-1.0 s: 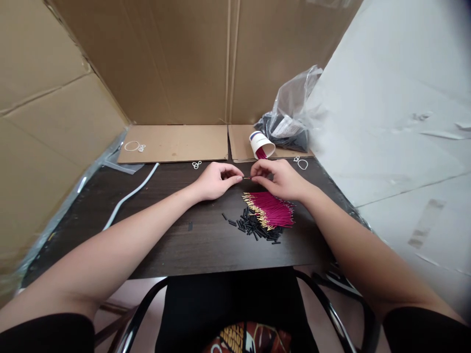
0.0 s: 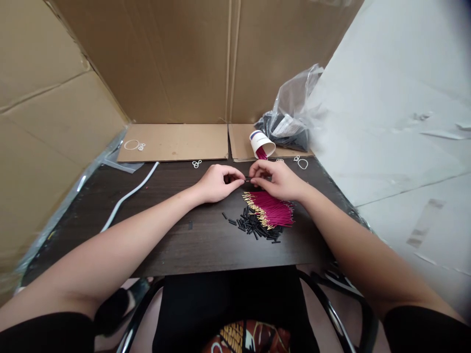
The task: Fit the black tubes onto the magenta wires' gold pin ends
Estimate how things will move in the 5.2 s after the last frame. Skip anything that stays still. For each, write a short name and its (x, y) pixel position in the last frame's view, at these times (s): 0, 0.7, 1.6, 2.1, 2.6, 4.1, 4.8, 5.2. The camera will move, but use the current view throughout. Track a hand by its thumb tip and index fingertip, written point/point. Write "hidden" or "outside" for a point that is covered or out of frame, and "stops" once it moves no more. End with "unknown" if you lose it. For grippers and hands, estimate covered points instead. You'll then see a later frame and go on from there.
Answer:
magenta wire with gold pin: (254, 179) (254, 178) (254, 181) (254, 177) (254, 176) (264, 153) hidden hidden
left hand: (244, 181)/(245, 182) (237, 181)/(241, 171) (242, 183)/(243, 184) (236, 182)/(239, 179) (236, 183)/(239, 179) (237, 184)/(239, 182) (238, 184)/(239, 183) (246, 193)/(242, 189)
right hand: (252, 181)/(253, 179) (253, 181)/(254, 179) (255, 181)/(258, 186) (257, 177)/(258, 179) (263, 176)/(265, 179) (268, 152)/(270, 153) (267, 158)/(269, 163) (268, 194)/(266, 174)

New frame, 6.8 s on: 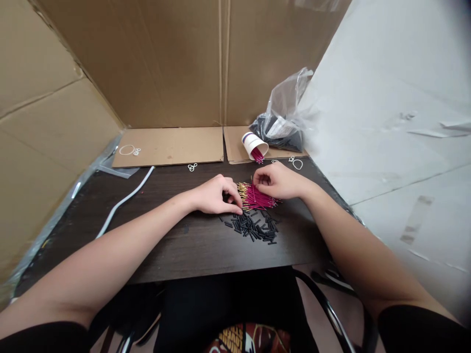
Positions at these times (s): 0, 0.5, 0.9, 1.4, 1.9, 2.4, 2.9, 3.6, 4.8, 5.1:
magenta wire with gold pin: hidden hidden hidden (254, 182) (247, 179) (247, 179) (246, 178) (244, 174) stops
short black tube: hidden hidden (239, 208) (236, 192) (233, 177) (234, 178) (235, 177) stops
left hand: (243, 214)/(240, 212) (239, 208)/(237, 209) (238, 206)/(236, 209) (234, 196)/(233, 196) (233, 179)/(232, 175) (234, 180)/(232, 176) (234, 179)/(233, 175) (235, 175)/(234, 171) stops
right hand: (262, 188)/(257, 190) (261, 191)/(258, 191) (262, 192)/(254, 195) (259, 184)/(258, 186) (249, 180)/(248, 182) (249, 180)/(248, 182) (250, 179)/(247, 182) (246, 177)/(244, 179) stops

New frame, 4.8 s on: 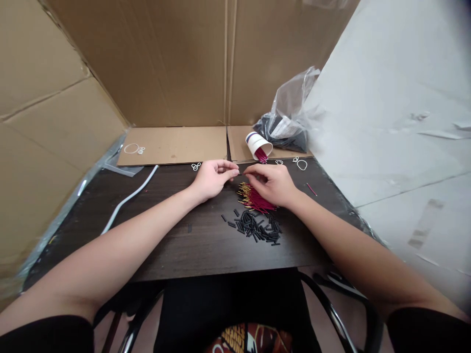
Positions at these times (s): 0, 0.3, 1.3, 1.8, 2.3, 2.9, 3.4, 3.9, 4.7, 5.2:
magenta wire with gold pin: hidden hidden hidden (253, 191) (250, 179) (250, 179) (250, 179) (249, 180) (255, 180) (259, 180)
short black tube: hidden hidden (238, 208) (236, 176) (238, 177) (241, 179) (243, 179) stops
left hand: (239, 173)/(237, 170) (240, 174)/(238, 170) (240, 211)/(239, 211) (239, 177)/(235, 181) (239, 176)/(237, 180) (241, 180)/(239, 183) (241, 182)/(240, 184) (243, 182)/(240, 182) (240, 207)/(236, 208) (239, 205)/(234, 205)
right hand: (249, 176)/(244, 177) (249, 177)/(245, 178) (251, 199)/(258, 195) (257, 193)/(257, 196) (253, 181)/(254, 185) (252, 181)/(252, 184) (250, 181)/(251, 186) (249, 181)/(250, 185) (252, 192)/(260, 190) (294, 180)/(301, 180)

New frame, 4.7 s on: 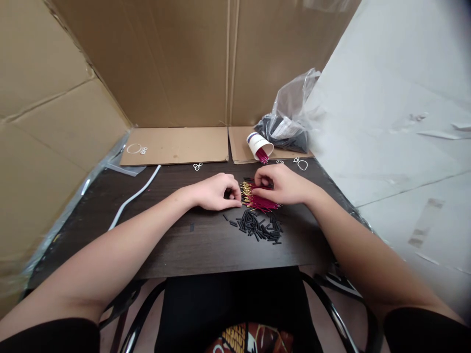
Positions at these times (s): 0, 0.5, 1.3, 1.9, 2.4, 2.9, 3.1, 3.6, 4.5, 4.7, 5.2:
short black tube: (241, 205) (241, 203) (241, 194) (243, 179) (243, 179) (244, 178) stops
left hand: (241, 206)/(238, 207) (241, 204)/(235, 204) (240, 194)/(235, 197) (241, 182)/(244, 179) (243, 182)/(242, 180) (243, 181)/(242, 180) (243, 181)/(242, 180) (244, 184)/(244, 183) (245, 185)/(244, 173) (242, 188)/(239, 185) (242, 197)/(239, 194)
right hand: (254, 192)/(261, 189) (295, 180)/(302, 180) (277, 177)/(283, 178) (258, 191)/(262, 194) (257, 177)/(255, 181) (259, 179)/(256, 183) (258, 180)/(255, 185) (256, 181)/(254, 184) (256, 180)/(255, 180) (259, 177)/(258, 177) (260, 179)/(259, 178)

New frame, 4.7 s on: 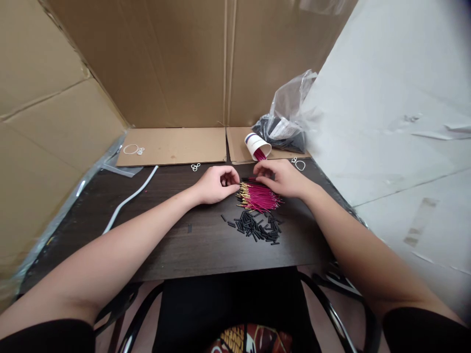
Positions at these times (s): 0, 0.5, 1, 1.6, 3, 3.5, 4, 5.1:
magenta wire with gold pin: hidden hidden hidden (252, 187) (251, 178) (251, 178) (251, 179) (251, 182)
short black tube: hidden hidden (233, 224) (236, 218) (239, 197) (238, 176) (241, 179) (244, 182)
left hand: (240, 188)/(237, 185) (240, 197)/(237, 195) (235, 224)/(233, 213) (235, 220)/(234, 219) (238, 201)/(236, 201) (237, 179)/(238, 177) (239, 182)/(240, 181) (242, 184)/(244, 183)
right hand: (258, 178)/(256, 177) (258, 180)/(257, 178) (252, 202)/(257, 202) (255, 191)/(255, 193) (255, 182)/(257, 183) (254, 179)/(256, 182) (254, 181)/(255, 184) (251, 182)/(252, 185)

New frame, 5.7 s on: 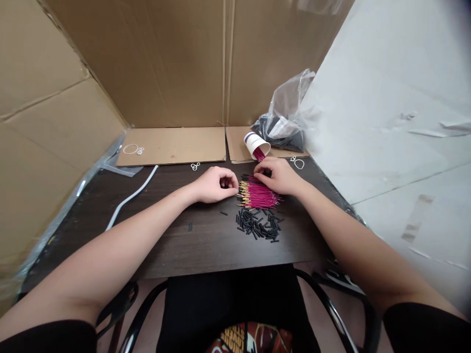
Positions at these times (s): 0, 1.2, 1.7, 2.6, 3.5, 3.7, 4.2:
magenta wire with gold pin: hidden (253, 192) (253, 182) (251, 178) stops
short black tube: hidden (242, 213) (241, 213) (237, 179) (241, 180) stops
left hand: (237, 193)/(236, 193) (240, 217)/(244, 214) (242, 215)/(241, 216) (239, 180)/(236, 181) (240, 182)/(238, 183) stops
right hand: (256, 175)/(256, 178) (255, 194)/(255, 197) (254, 184)/(255, 188) (255, 179)/(257, 183) (253, 182)/(254, 185) stops

